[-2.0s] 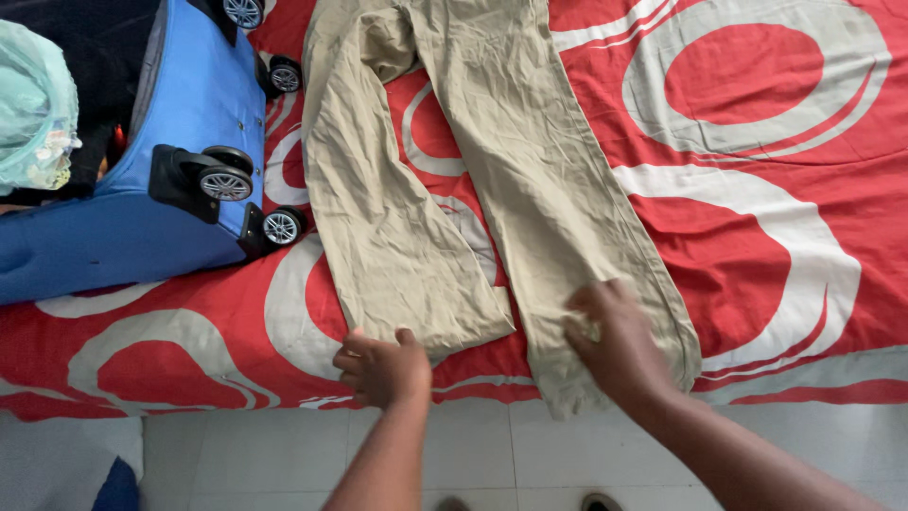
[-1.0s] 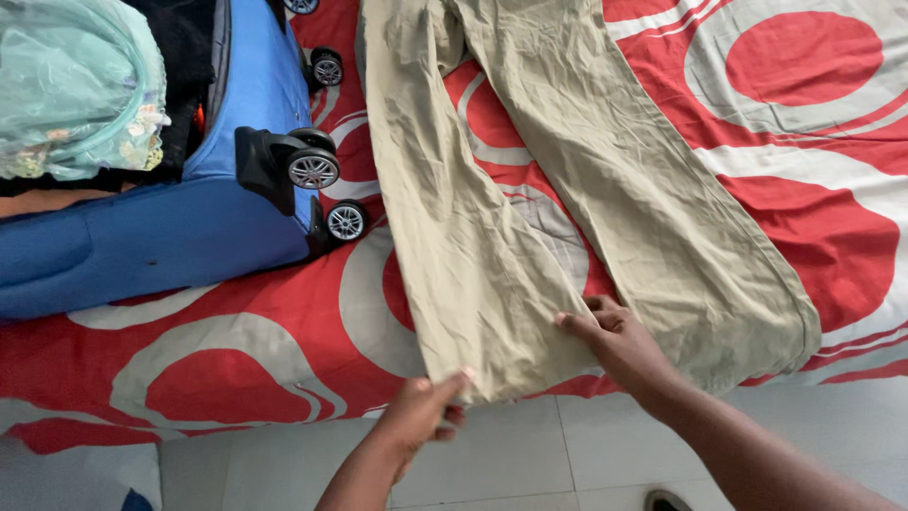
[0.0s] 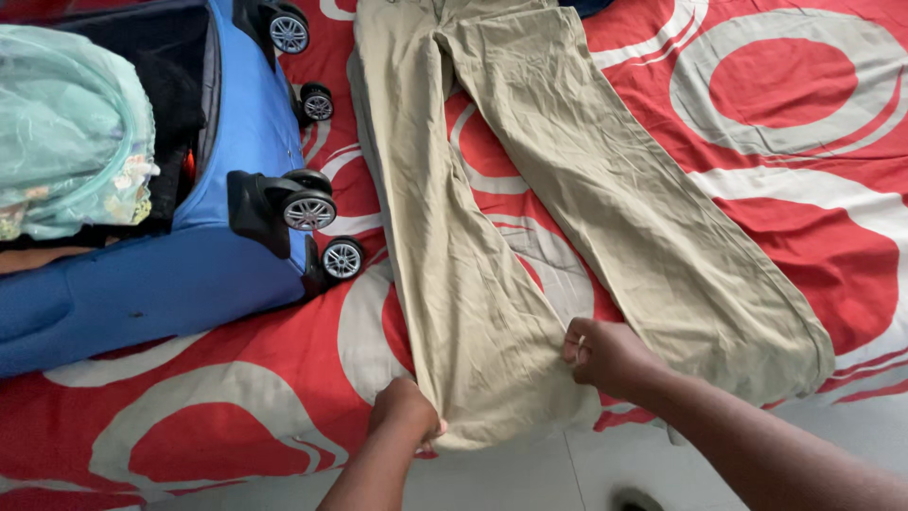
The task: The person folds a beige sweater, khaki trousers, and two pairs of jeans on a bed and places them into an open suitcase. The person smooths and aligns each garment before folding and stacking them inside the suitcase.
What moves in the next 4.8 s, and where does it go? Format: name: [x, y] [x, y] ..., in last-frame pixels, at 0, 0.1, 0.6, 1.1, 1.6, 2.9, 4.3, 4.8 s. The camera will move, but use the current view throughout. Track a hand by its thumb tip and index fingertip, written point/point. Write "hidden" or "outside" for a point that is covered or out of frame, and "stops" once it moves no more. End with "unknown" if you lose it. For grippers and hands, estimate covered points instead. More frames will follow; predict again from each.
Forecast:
khaki trousers: [546, 177] [549, 180] [524, 175] [524, 175] [524, 175] [518, 149] [531, 171] [521, 143]
left hand: [435, 400]/[405, 393] [421, 378]/[387, 367] [466, 265]/[432, 251] [464, 152]/[442, 154] [458, 80]/[434, 71] [386, 13]/[375, 7] [396, 20]/[395, 31] outside
right hand: [576, 366]/[574, 350] [576, 330]/[582, 315] [583, 219]/[609, 184] [551, 135]/[563, 109] [526, 74]/[536, 52] outside outside outside

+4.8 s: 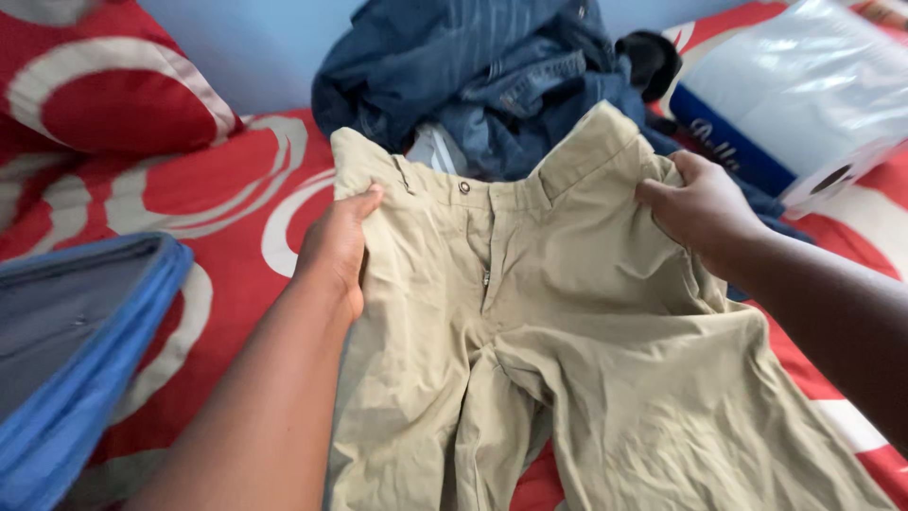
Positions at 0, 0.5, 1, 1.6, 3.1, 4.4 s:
khaki trousers: [567, 362] [652, 320] hidden hidden hidden hidden

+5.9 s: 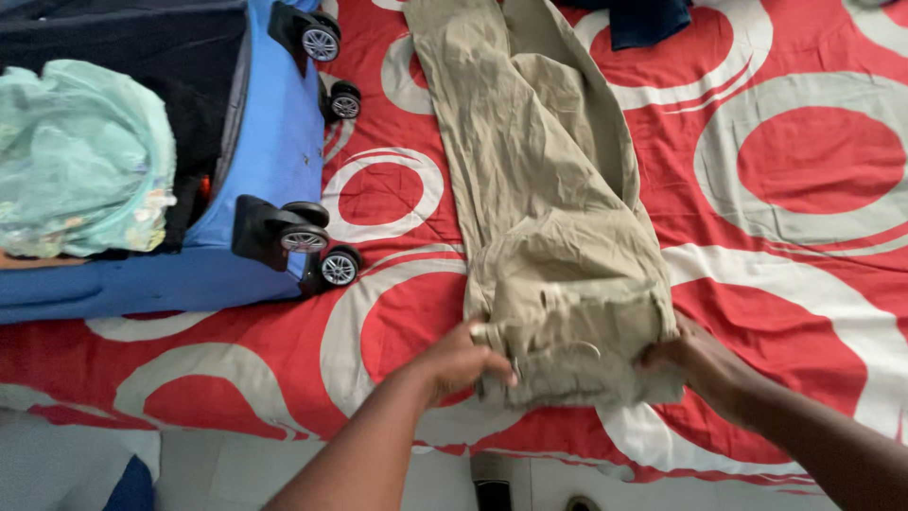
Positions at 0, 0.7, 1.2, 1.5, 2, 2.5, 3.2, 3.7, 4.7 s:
khaki trousers: [546, 213] [539, 173] [534, 167] [534, 167] [534, 167] [534, 167] [528, 127] [520, 97] [499, 77]
left hand: [507, 377]/[500, 321] [493, 206]/[471, 202] [525, 233]/[511, 186] [534, 264]/[514, 225] [523, 262]/[503, 221] [522, 233]/[501, 198] [469, 118]/[444, 130] [458, 57]/[450, 58] [447, 21]/[449, 24]
right hand: [647, 358]/[631, 334] [602, 197]/[625, 183] [559, 245]/[558, 193] [571, 255]/[590, 205] [569, 245]/[610, 197] [581, 207]/[615, 192] [585, 104]/[595, 87] [544, 71]/[559, 51] [493, 6]/[490, 21]

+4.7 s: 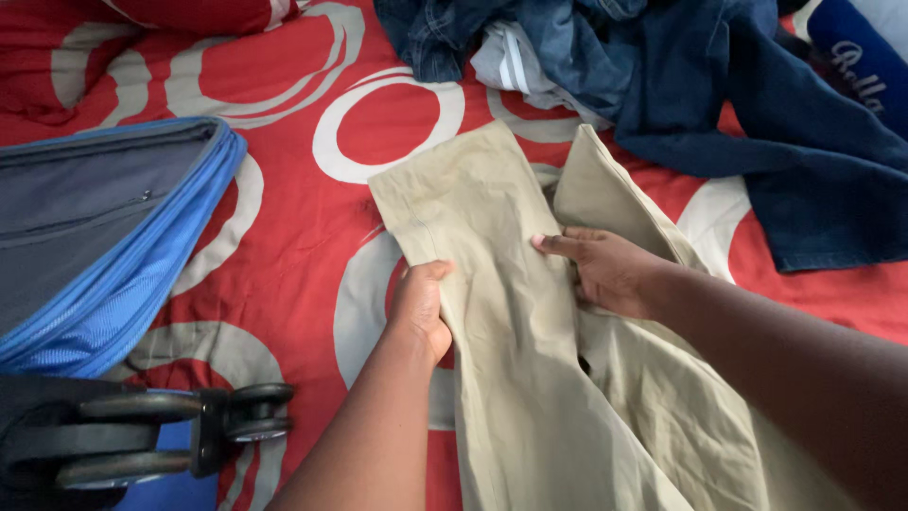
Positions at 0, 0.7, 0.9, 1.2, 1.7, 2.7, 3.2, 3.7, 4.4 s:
khaki trousers: [567, 390] [603, 341] [622, 370] [626, 390] [685, 487] outside outside outside outside
left hand: [449, 253]/[452, 242] [498, 163]/[508, 161] [504, 242]/[497, 251] [553, 318]/[524, 314] outside outside outside outside outside
right hand: [534, 239]/[525, 247] [617, 128]/[597, 106] [628, 207]/[631, 212] [690, 335]/[731, 331] outside outside outside outside outside

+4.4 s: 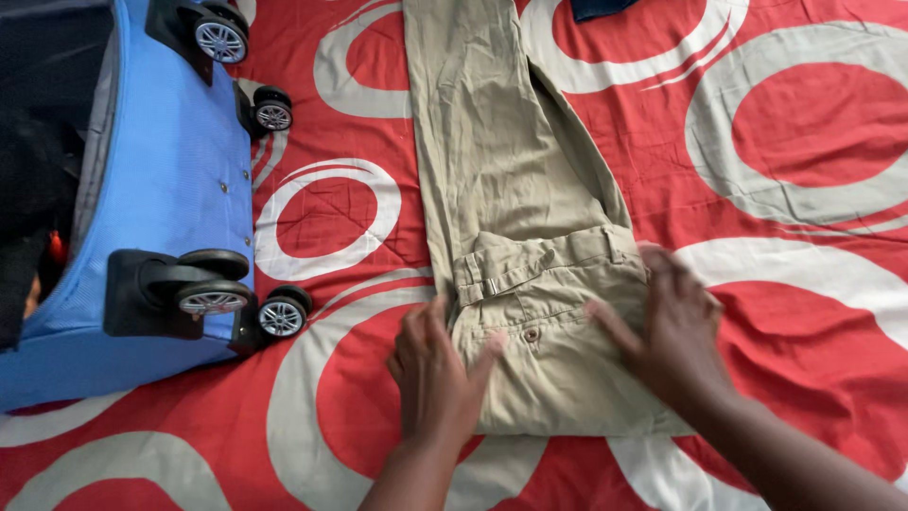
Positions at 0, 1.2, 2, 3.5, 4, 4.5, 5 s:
khaki trousers: [532, 241] [523, 250] [491, 181] [493, 232] [468, 170] stops
left hand: [502, 342]/[434, 300] [450, 300]/[459, 302] [444, 193]/[411, 213] [410, 293]/[350, 242] [334, 149]/[346, 150] [400, 128]/[347, 143] [423, 146]/[424, 174]
right hand: [596, 317]/[653, 255] [627, 277]/[634, 267] [541, 168]/[576, 186] [595, 236]/[609, 201] [588, 72]/[555, 105] [462, 109]/[499, 81] [469, 137]/[502, 151]

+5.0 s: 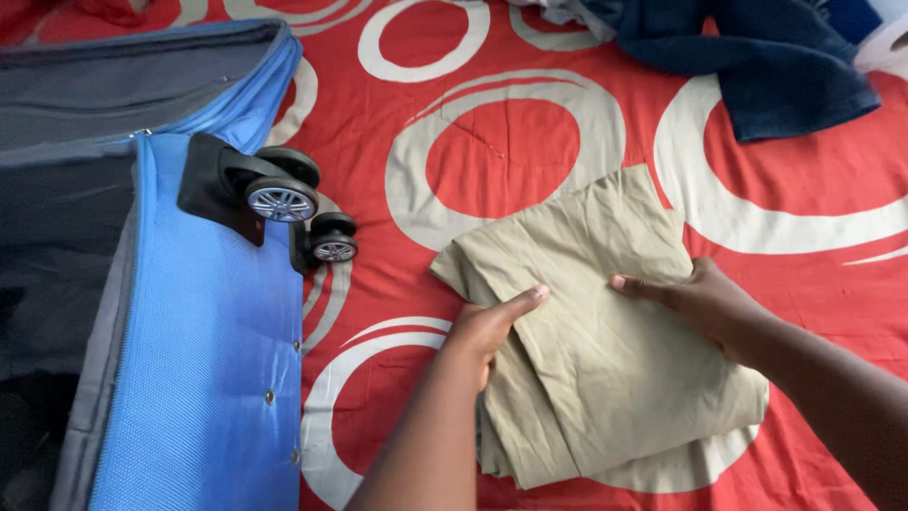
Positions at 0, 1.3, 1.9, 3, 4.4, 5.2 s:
khaki trousers: [603, 334] hidden hidden outside outside [45, 303]

